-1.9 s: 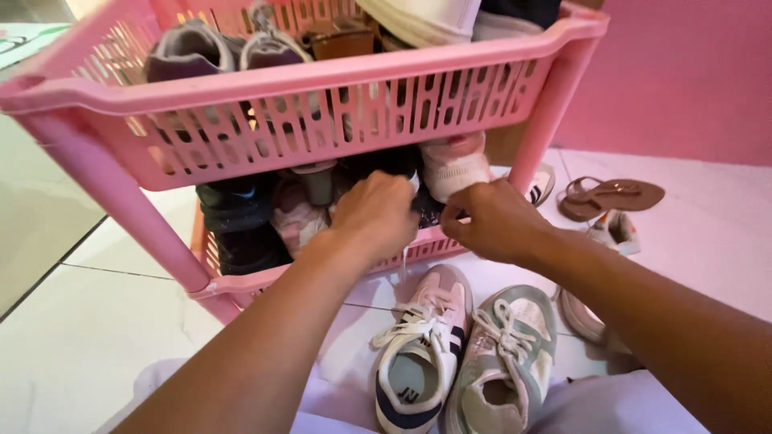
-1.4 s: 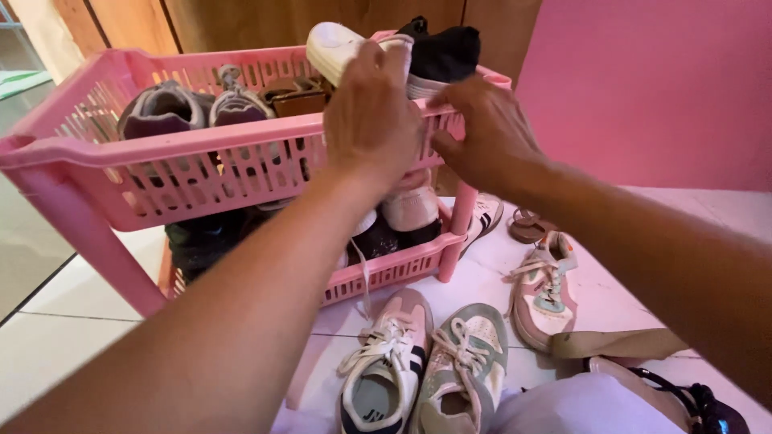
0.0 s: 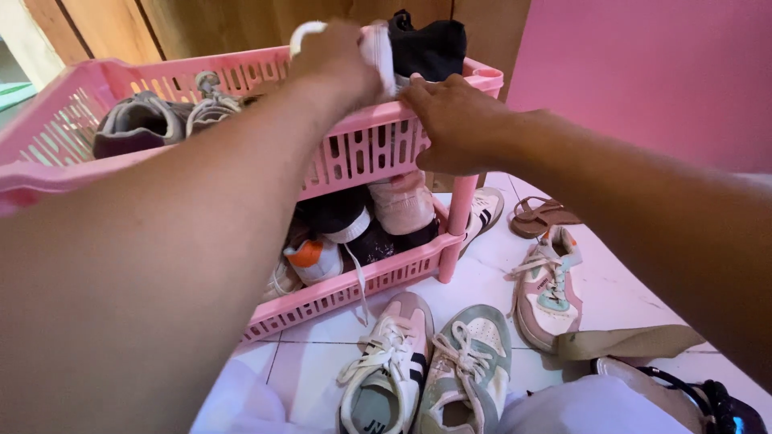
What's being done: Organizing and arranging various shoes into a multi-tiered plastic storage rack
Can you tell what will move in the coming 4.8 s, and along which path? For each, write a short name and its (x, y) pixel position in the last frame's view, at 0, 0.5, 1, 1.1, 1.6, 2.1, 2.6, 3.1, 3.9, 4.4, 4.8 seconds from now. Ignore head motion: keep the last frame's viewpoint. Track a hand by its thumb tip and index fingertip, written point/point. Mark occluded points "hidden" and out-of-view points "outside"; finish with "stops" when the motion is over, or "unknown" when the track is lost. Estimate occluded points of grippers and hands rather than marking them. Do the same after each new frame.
white leather sneaker: (368, 54) (364, 63) (344, 69) stops
brown block-heeled sandal: (263, 92) (274, 97) (283, 101) (284, 101) (282, 111) (305, 95) (305, 95) (298, 91) (276, 102) stops
left hand: (373, 84)/(360, 50) (355, 75)/(340, 53) (284, 130)/(267, 120) (289, 123)/(250, 120) (305, 92)/(267, 100) (300, 101)/(290, 100) (304, 97)/(268, 101) (306, 111)/(277, 108) (193, 128)/(190, 124) (219, 130)/(209, 132) (214, 119)/(201, 122)
right hand: (431, 159)/(409, 104) (427, 163)/(404, 99) (426, 164)/(402, 92) (428, 163)/(403, 95) (426, 162)/(403, 87) (428, 164)/(403, 91) (426, 168)/(403, 89) (427, 168)/(404, 90) (420, 174)/(403, 89) stops

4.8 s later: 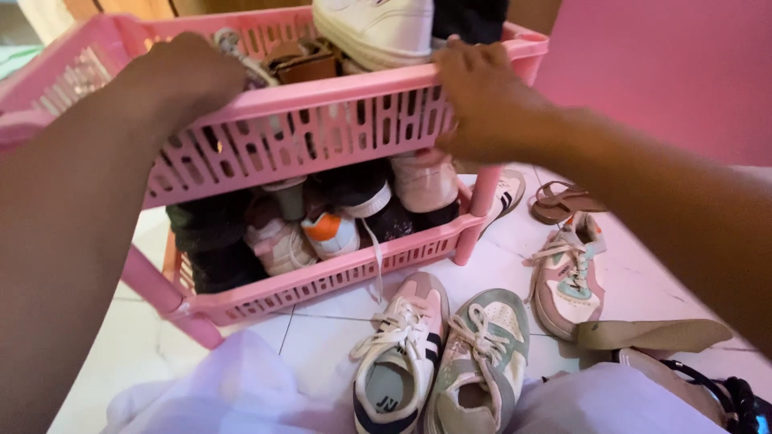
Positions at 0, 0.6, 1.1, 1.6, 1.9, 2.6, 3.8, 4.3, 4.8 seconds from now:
gray and purple sneaker: hidden (126, 81) (141, 76) (155, 71) stops
brown block-heeled sandal: (303, 63) (303, 63) hidden hidden hidden hidden hidden hidden (320, 55)
left hand: (235, 75)/(220, 78) (230, 65)/(233, 66) (317, 60)/(309, 77) (346, 47)/(340, 63) (333, 46)/(297, 38) (329, 44)/(292, 47) (324, 52)/(318, 52) (331, 35)/(320, 67) (297, 45)/(294, 35)
right hand: (444, 143)/(439, 53) (361, 172)/(315, 69) (358, 178)/(319, 65) (356, 177)/(324, 67) stops

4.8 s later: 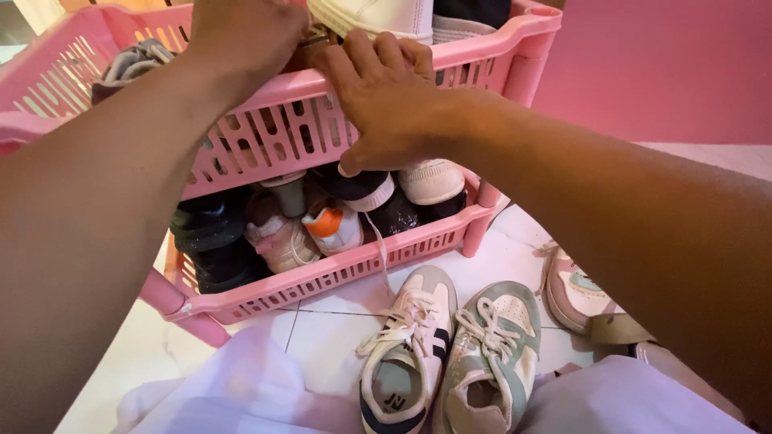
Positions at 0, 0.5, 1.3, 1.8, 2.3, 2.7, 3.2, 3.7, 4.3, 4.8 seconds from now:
olive pointed flat shoe: (621, 329) (621, 329) (621, 329) (621, 329) (621, 329) (621, 329) (621, 329) outside (745, 270) outside
left hand: (288, 37)/(284, 26) (299, 15)/(284, 33) (308, 31)/(298, 57) (312, 39)/(304, 57) (340, 77)/(322, 50) (507, 189)/(504, 120) (660, 283)/(651, 244) (653, 329)/(644, 302) (614, 285)/(603, 270) (669, 205)/(666, 187)
right hand: (354, 169)/(317, 55) (353, 168)/(310, 54) (353, 166)/(324, 60) (353, 176)/(324, 48) (383, 178)/(345, 76) (529, 195)/(494, 131) (683, 305)/(657, 245) (728, 345)/(708, 290) (666, 289)/(659, 264) (710, 169)/(685, 170)

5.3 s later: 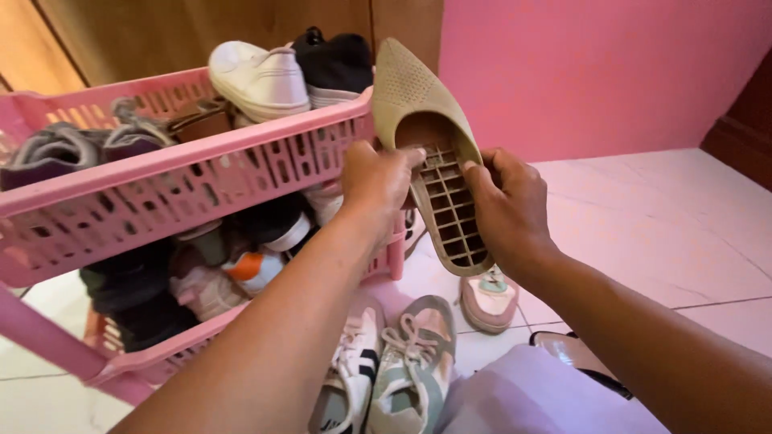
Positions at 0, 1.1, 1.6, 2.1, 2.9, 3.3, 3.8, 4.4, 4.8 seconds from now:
olive pointed flat shoe: (428, 157) (260, 81) (215, 88) (208, 89) (173, 74) (170, 69) (172, 85) (174, 80) (187, 62)
left hand: (417, 149)/(404, 150) (190, 66)/(191, 71) (198, 65)/(205, 68) (191, 83)/(197, 72) (128, 50)/(138, 54) (138, 70)/(139, 61) (133, 70)/(141, 66) (131, 61)/(145, 60) (154, 48)/(157, 53)
right hand: (471, 162)/(467, 168) (343, 157)/(341, 156) (223, 85)/(233, 116) (219, 86)/(227, 107) (242, 184)/(218, 112) (255, 196)/(214, 115) (249, 202)/(213, 118) stops

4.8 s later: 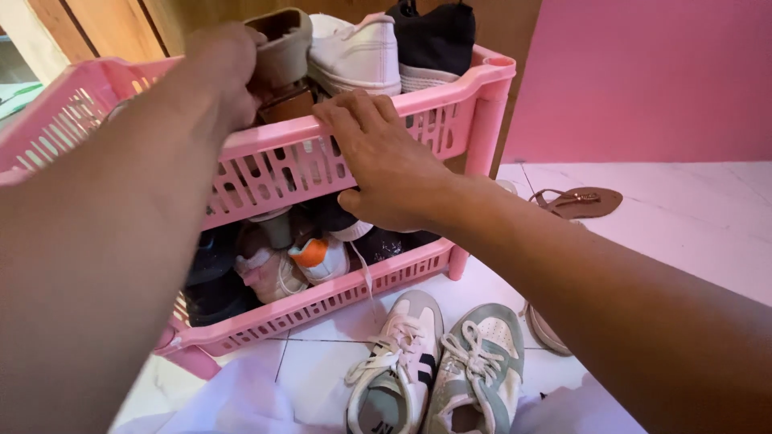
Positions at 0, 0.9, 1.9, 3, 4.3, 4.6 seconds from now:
olive pointed flat shoe: (280, 46) (273, 64) (289, 77) (290, 71) hidden (285, 75)
left hand: (256, 30)/(256, 36) (227, 25)/(222, 41) (294, 51)/(279, 64) (279, 18)/(265, 36) unknown
right hand: (348, 195)/(320, 106) (347, 203)/(315, 108) (347, 196)/(320, 101) (323, 144)/(291, 46) (323, 161)/(323, 43) (325, 171)/(327, 53)

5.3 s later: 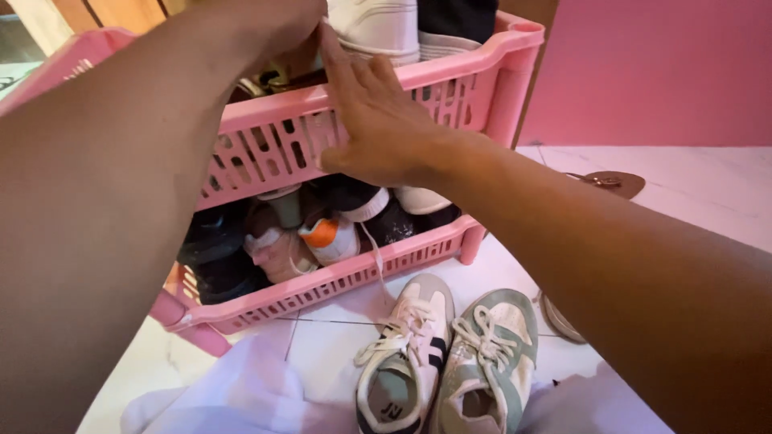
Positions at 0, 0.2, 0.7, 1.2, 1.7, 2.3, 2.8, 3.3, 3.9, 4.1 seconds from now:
white leather sneaker: (374, 27) (374, 27) (374, 27) (374, 27) (374, 27) (374, 27) (374, 27) (374, 27) (334, 35) (338, 29)
olive pointed flat shoe: (296, 64) (297, 66) (299, 63) (290, 54) (292, 58) (299, 52) (307, 53) (314, 44) (304, 61) (308, 62)
right hand: (328, 167)/(328, 27) (331, 173)/(327, 33) (333, 171)/(313, 23) (323, 163)/(317, 21) (330, 173)/(307, 26) (344, 176)/(317, 43) (335, 175)/(326, 47) (335, 155)/(319, 48) (357, 64)/(373, 44) (362, 73)/(386, 31)

